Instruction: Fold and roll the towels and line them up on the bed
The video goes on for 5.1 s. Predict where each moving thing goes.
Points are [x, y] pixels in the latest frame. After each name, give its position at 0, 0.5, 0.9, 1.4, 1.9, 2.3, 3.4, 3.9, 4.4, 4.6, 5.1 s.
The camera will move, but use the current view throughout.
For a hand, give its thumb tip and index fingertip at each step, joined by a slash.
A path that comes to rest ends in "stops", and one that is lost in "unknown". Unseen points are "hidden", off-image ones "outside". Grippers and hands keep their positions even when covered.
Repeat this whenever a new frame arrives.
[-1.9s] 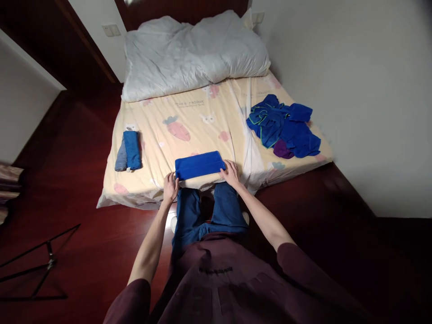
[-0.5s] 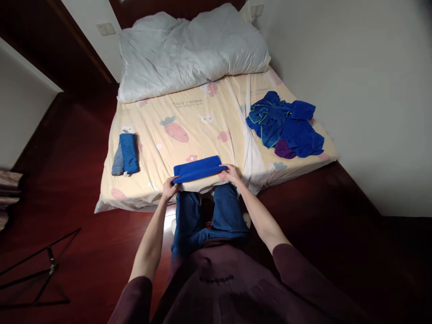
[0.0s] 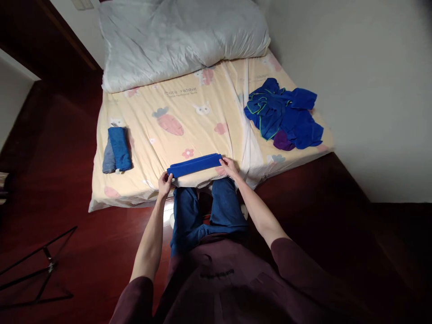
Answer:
royal blue towel: [195, 166] [194, 166] [194, 166] [196, 165] [196, 166] [193, 166] [196, 165] [196, 158] [193, 157] [181, 160] [129, 158]
left hand: [173, 173]/[172, 173] [172, 174]/[170, 174] [172, 173]/[170, 173] [182, 173]/[178, 164] [184, 177]/[178, 166] [181, 191]/[178, 187] [173, 163]/[173, 170] [177, 155]/[175, 157] [177, 161]/[177, 156] [157, 164]/[160, 159] [80, 167]/[82, 156]
right hand: [220, 159]/[221, 163] [219, 158]/[219, 162] [217, 157]/[218, 162] [213, 161]/[213, 152] [210, 169]/[207, 158] [213, 159]/[207, 157] [216, 163]/[212, 160] [216, 169]/[212, 163] [199, 180]/[197, 173] [185, 182]/[185, 175] [135, 181]/[136, 174]

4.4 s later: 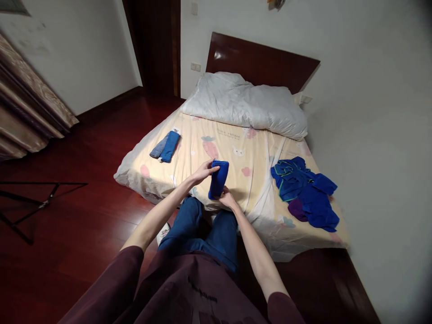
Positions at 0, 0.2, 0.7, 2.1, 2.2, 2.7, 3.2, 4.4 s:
royal blue towel: [219, 177] [210, 174] [176, 152] [164, 153] [165, 153] [165, 155] [163, 149] [163, 149]
left hand: [222, 167]/[220, 166] [211, 161]/[209, 160] [168, 139]/[170, 134] [155, 140]/[157, 137] [156, 140]/[158, 137] [159, 142]/[160, 140] [151, 137]/[139, 123] [195, 218]/[195, 212]
right hand: [216, 196]/[217, 190] [205, 191]/[208, 186] [172, 169]/[175, 165] [159, 160]/[162, 157] [160, 160]/[163, 157] [161, 160]/[163, 158] [163, 159]/[179, 146] [275, 211]/[276, 209]

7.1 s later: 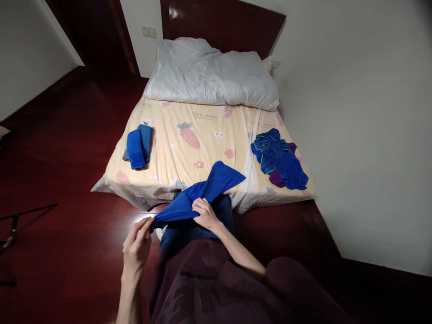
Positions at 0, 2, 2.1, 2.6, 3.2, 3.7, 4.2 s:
royal blue towel: [199, 195] [167, 209] [180, 194] [206, 160] [212, 192] [216, 138] [208, 155]
left hand: [146, 226]/[155, 218] [80, 194]/[89, 187] [90, 179]/[96, 175] [122, 156]/[122, 157] [126, 165]/[124, 163] [135, 108]/[136, 110] [153, 164]/[157, 164]
right hand: [195, 213]/[192, 216] [248, 192]/[244, 193] [257, 178]/[254, 178] [282, 170]/[280, 171] [295, 174]/[297, 172] [294, 136]/[295, 136] [260, 169]/[259, 171]

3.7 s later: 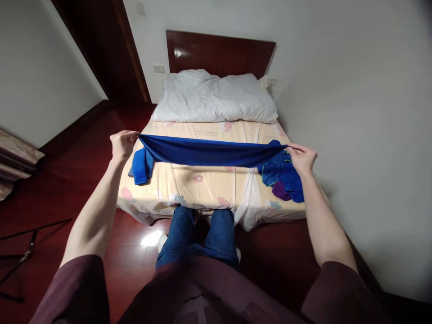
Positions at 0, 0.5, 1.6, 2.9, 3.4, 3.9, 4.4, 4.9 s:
royal blue towel: [209, 153] [206, 169] [207, 178] stops
left hand: [136, 133]/[137, 134] [153, 180]/[158, 179] [196, 178]/[195, 171] [175, 185]/[170, 178] [172, 186]/[166, 179] [200, 176]/[197, 168] [207, 175]/[207, 168] [195, 170]/[190, 163]
right hand: [285, 147]/[287, 147] [259, 182]/[258, 183] [211, 176]/[212, 169] [233, 184]/[236, 178] [245, 186]/[249, 181] [219, 176]/[219, 170] [206, 173]/[207, 166] [215, 171]/[217, 164]

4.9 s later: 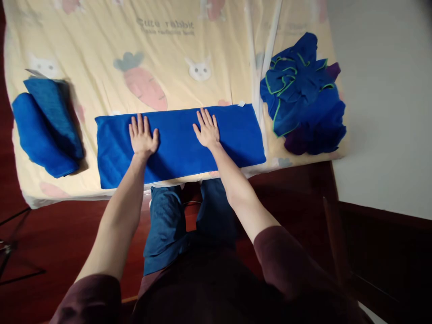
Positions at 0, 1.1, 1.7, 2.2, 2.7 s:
left hand: [158, 130]/[146, 117] [121, 151]/[106, 139] [140, 204]/[126, 190] [167, 221]/[164, 208] [166, 216]/[166, 206]
right hand: [195, 125]/[197, 110] [244, 132]/[248, 119] [248, 165]/[248, 154] [194, 190]/[192, 180] [186, 184]/[186, 172]

